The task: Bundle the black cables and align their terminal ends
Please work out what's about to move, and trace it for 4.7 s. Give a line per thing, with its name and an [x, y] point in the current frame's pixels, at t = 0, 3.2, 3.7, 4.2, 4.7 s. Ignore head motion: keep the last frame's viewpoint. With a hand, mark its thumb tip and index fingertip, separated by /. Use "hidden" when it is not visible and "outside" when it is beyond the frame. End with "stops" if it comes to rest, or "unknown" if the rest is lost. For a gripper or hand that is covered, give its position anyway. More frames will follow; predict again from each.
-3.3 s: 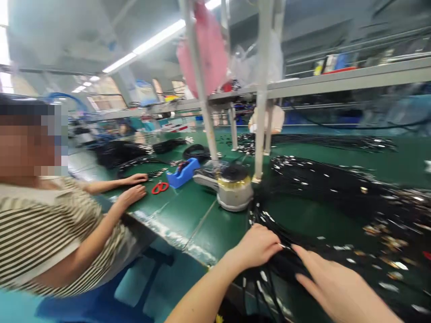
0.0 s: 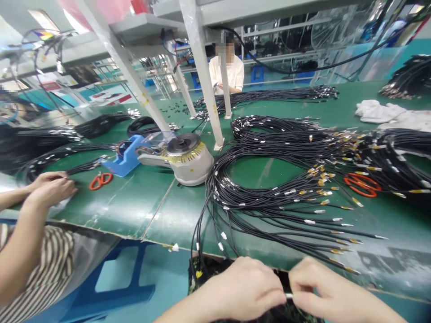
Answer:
single black cable: [286, 296] [265, 263] [268, 260] [272, 263] [276, 289]
left hand: [282, 290]/[277, 296] [261, 266]/[258, 277] [264, 259]/[262, 279] [269, 261]/[264, 278] [279, 313]/[267, 321]

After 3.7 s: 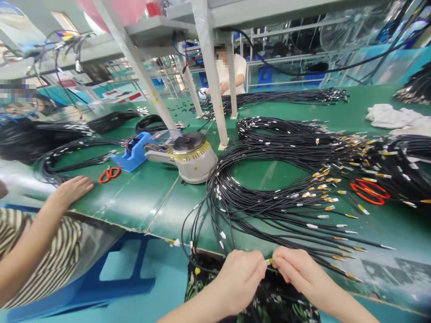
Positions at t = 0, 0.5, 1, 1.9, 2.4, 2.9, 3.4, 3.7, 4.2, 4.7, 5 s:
single black cable: [268, 262] [272, 265] [275, 292] hidden hidden hidden hidden hidden hidden hidden hidden
single black cable: hidden hidden hidden [220, 211] [240, 230] [238, 253] [299, 295] [298, 282] [302, 282] [300, 277] [299, 281]
left hand: [264, 260]/[261, 280] [269, 263]/[264, 280] [277, 315]/[264, 322] [214, 212]/[216, 213] [238, 240]/[241, 218] [207, 252]/[204, 263] [293, 293]/[290, 297] [286, 280]/[282, 287] [295, 280]/[290, 291] [294, 274]/[292, 287] [287, 286]/[292, 291]
right hand: [274, 256]/[285, 278] [277, 260]/[283, 283] [281, 281]/[286, 294] [237, 212]/[240, 211] [251, 231]/[248, 234] [285, 254]/[281, 260] [316, 298]/[314, 303] [321, 291]/[330, 308] [309, 283]/[330, 308] [308, 277]/[321, 298] [309, 282]/[319, 303]

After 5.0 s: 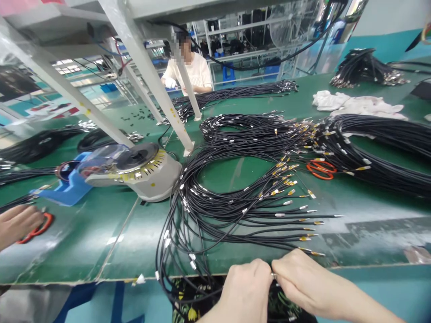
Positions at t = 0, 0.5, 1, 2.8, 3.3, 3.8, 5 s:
bundle of black cables: [229, 199] [229, 199] [229, 199] [229, 199] [229, 199] [229, 199] [227, 222]
single black cable: [272, 275] [272, 271] [275, 287] hidden hidden hidden hidden
left hand: [263, 283]/[267, 287] [262, 287]/[269, 286] [267, 296]/[262, 298] [187, 260]/[177, 249] [170, 250]/[163, 239] [186, 222]/[177, 208] [185, 254]/[213, 222]
right hand: [279, 274]/[290, 292] [278, 273]/[286, 288] [280, 296]/[301, 313] unknown

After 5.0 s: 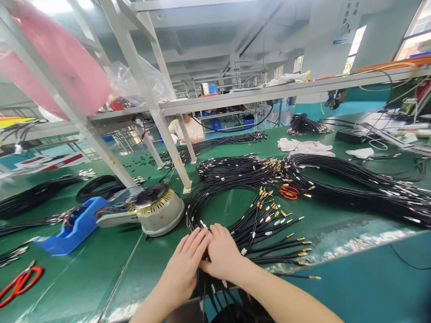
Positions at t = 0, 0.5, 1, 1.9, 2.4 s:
bundle of black cables: [222, 238] [224, 239] [222, 230] [239, 228] [217, 219]
left hand: [190, 270]/[212, 235] [222, 258]/[236, 225] [213, 241]/[223, 222] unknown

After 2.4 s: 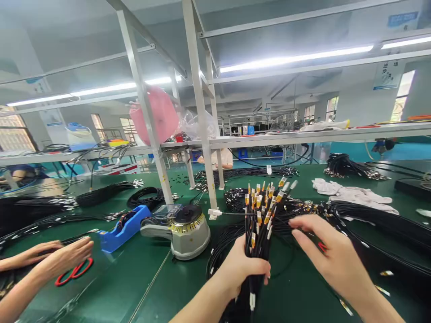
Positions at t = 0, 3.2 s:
bundle of black cables: [251, 260] [233, 248]
left hand: [273, 270]/[266, 247] [242, 284]/[241, 259]
right hand: [288, 234]/[282, 229] [251, 232]/[247, 226]

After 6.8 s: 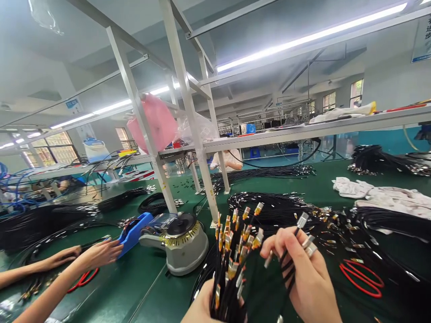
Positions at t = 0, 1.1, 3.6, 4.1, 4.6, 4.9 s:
right hand: [284, 233]/[281, 250] [230, 255]/[223, 270] unknown

